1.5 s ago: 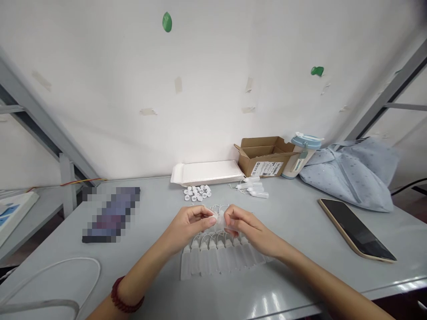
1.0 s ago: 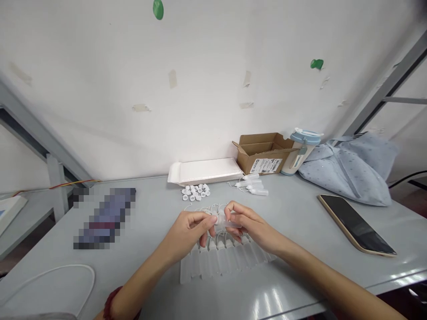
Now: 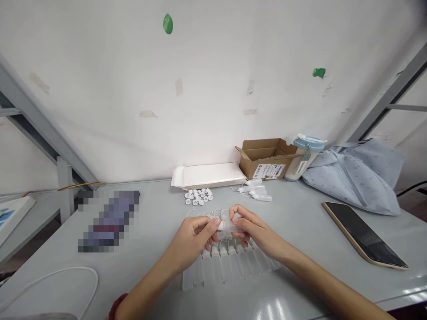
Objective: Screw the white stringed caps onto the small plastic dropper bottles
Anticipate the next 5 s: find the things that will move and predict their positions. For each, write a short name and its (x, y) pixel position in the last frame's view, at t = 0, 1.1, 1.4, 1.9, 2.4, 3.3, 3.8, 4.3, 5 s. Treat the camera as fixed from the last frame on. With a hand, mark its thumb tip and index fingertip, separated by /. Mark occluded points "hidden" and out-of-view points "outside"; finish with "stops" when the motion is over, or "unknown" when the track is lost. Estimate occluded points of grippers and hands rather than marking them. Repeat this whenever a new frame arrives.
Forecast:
translucent plastic dropper bottle: (228, 226) (232, 222) (231, 222) (230, 221) (232, 230) (259, 188) stops
small white cap: (220, 225) (220, 225) (220, 225) (219, 223) (224, 233) (250, 187) (252, 188) (251, 190) hidden
left hand: (222, 220)/(220, 240) (225, 227)/(224, 239) (222, 222)/(219, 246) (222, 223)/(214, 243) (224, 237)/(214, 257) (183, 204)/(192, 201) (184, 204)/(193, 200) (185, 205)/(193, 202) (188, 207)/(190, 206)
right hand: (233, 216)/(234, 222) (229, 218)/(232, 223) (229, 220)/(233, 223) (226, 220)/(228, 225) (229, 213)/(245, 233) (257, 187)/(254, 185) (259, 192)/(256, 189) (259, 192)/(256, 188) (230, 228)/(224, 232)

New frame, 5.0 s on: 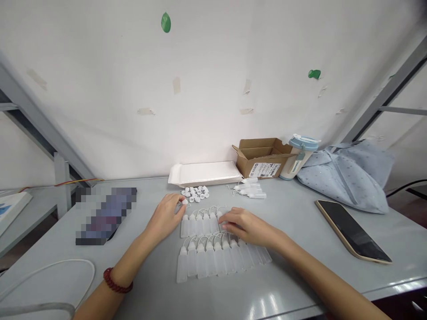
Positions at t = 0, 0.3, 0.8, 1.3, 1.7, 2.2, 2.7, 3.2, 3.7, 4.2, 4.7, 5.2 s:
translucent plastic dropper bottle: (222, 221) (227, 214) (225, 212) (220, 226) (222, 227) (228, 222) (228, 221) (226, 226) (222, 220) stops
small white cap: (185, 202) (189, 200) (205, 210) (212, 220) (215, 225) (218, 222) (216, 221) (217, 226) (212, 219) stops
left hand: (184, 204)/(186, 203) (188, 203)/(189, 201) (205, 213)/(207, 210) (211, 222)/(214, 219) (217, 224)/(215, 235) (215, 220)/(217, 235) (214, 225)/(219, 224) (220, 227)/(218, 238) (213, 215)/(209, 235) (212, 216)/(213, 232) (213, 216)/(209, 238) (209, 218)/(212, 216)
right hand: (224, 224)/(219, 228) (226, 219)/(221, 223) (226, 222)/(220, 223) (235, 236)/(227, 244) (230, 233)/(232, 232) (228, 228)/(233, 222) (224, 225)/(231, 219) (223, 214)/(229, 222) (221, 223)/(219, 221) (223, 220)/(218, 221) (224, 223)/(216, 218) (223, 219)/(219, 221)

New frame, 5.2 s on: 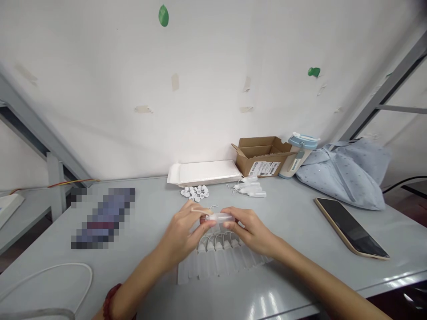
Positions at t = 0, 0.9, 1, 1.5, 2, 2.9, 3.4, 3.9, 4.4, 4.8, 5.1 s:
translucent plastic dropper bottle: (223, 218) (259, 196) (259, 197) stops
translucent plastic dropper bottle: hidden (215, 222) (215, 222) (215, 222) (215, 223) (226, 211) (220, 219) (222, 222) (222, 223) (221, 225) (221, 227)
small white cap: (212, 218) (251, 198) stops
small white cap: hidden hidden hidden (190, 203) (190, 204) (203, 207) (214, 216) (215, 219) (215, 218) (216, 221) (216, 224)
left hand: (211, 218)/(213, 216) (185, 202)/(195, 200) (185, 203)/(194, 200) (186, 202)/(196, 200) (187, 203)/(196, 201) (205, 209)/(205, 204) (215, 215)/(220, 218) (216, 221)/(219, 224) (216, 218)/(217, 230) (215, 216)/(213, 237) (217, 224)/(216, 238)
right hand: (225, 219)/(220, 221) (260, 196)/(253, 194) (261, 198)/(255, 195) (258, 195)/(259, 195) (228, 228)/(214, 226) (227, 218)/(221, 219) (229, 230)/(223, 237) (228, 225)/(221, 235) (226, 224)/(221, 234) (225, 226)/(221, 236) (225, 228)/(220, 238)

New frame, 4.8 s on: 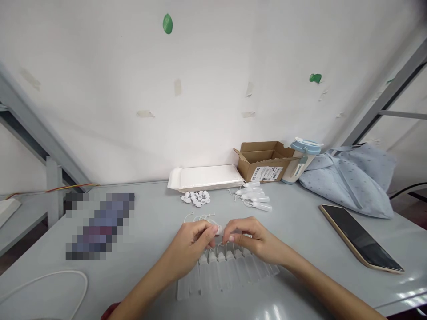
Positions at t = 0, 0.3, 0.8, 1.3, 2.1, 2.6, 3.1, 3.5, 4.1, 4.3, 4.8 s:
translucent plastic dropper bottle: (223, 234) (223, 235) (221, 236) (223, 232) (228, 229) (227, 228) (228, 232) (228, 230) (249, 199) (249, 202) (251, 208)
small white cap: (218, 230) (218, 233) (216, 234) (217, 230) (216, 230) (219, 229) (220, 234) (219, 233) (242, 199) (242, 202) (242, 204)
left hand: (217, 225)/(214, 248) (219, 234)/(218, 248) (220, 232)/(219, 246) (219, 227)/(217, 248) (220, 226)/(214, 246) (222, 230)/(222, 242) (223, 234)/(216, 255) (219, 235)/(221, 239) (196, 207)/(205, 207) (196, 209)/(204, 210) (195, 210)/(201, 212)
right hand: (228, 236)/(223, 246) (227, 237)/(223, 249) (226, 240)/(222, 252) (227, 236)/(224, 244) (226, 237)/(227, 230) (231, 222)/(227, 229) (231, 224)/(228, 234) (230, 218)/(232, 231) (249, 200)/(252, 201) (250, 205)/(251, 204) (231, 222)/(223, 219)

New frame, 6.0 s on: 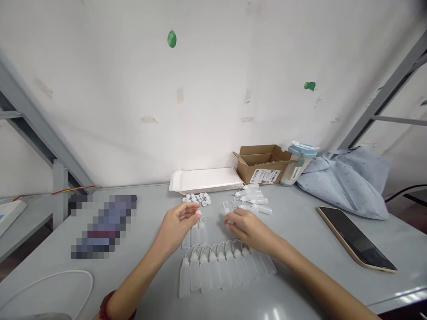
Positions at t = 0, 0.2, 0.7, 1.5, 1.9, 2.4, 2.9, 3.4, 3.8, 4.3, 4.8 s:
translucent plastic dropper bottle: (228, 216) (229, 214) (221, 229) (223, 233) (220, 235) (224, 234) (223, 236) (227, 237) (227, 235) (224, 227) (222, 229)
small white cap: (198, 212) (204, 220) (215, 226) (217, 232) (216, 234) (218, 233) (218, 234) (219, 237) (219, 237) (212, 230) (213, 231)
left hand: (202, 213)/(201, 211) (210, 221)/(208, 219) (215, 227)/(216, 225) (218, 233)/(222, 237) (219, 233)/(217, 246) (219, 236)/(222, 238) (219, 231)/(211, 252) (222, 240)/(220, 242) (224, 236)/(222, 251) (221, 233)/(218, 237) (221, 235)/(220, 234)
right hand: (229, 224)/(225, 227) (231, 224)/(226, 226) (233, 240)/(225, 249) (226, 230)/(226, 234) (226, 239)/(222, 241) (226, 232)/(225, 235) (224, 232)/(225, 235) (226, 229)/(224, 234) (225, 232)/(224, 233) (226, 230)/(224, 227) (226, 223)/(232, 237)

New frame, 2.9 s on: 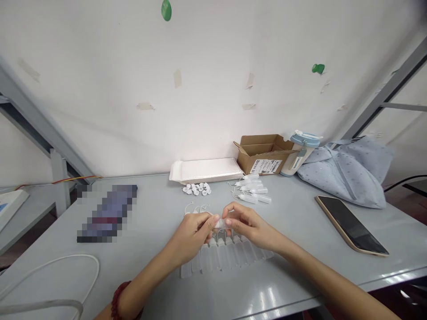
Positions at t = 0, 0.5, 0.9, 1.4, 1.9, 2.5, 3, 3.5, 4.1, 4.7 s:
translucent plastic dropper bottle: (223, 223) (227, 224) (227, 222) (224, 215) (222, 217) (225, 212) (225, 215) stops
left hand: (219, 218)/(211, 238) (222, 226)/(220, 229) (224, 223)/(221, 237) (221, 220)/(218, 224) (221, 222)/(220, 221) (216, 209)/(216, 231) (218, 220)/(221, 224) (216, 212)/(217, 235) (218, 214)/(217, 238) (216, 225)/(219, 229)
right hand: (224, 220)/(224, 222) (226, 216)/(224, 221) (224, 219)/(224, 220) (225, 217)/(224, 215) (226, 211)/(232, 225) (227, 213)/(225, 209) (229, 212)/(228, 218) (229, 215)/(225, 213) (230, 214)/(226, 214) (230, 212)/(229, 220)

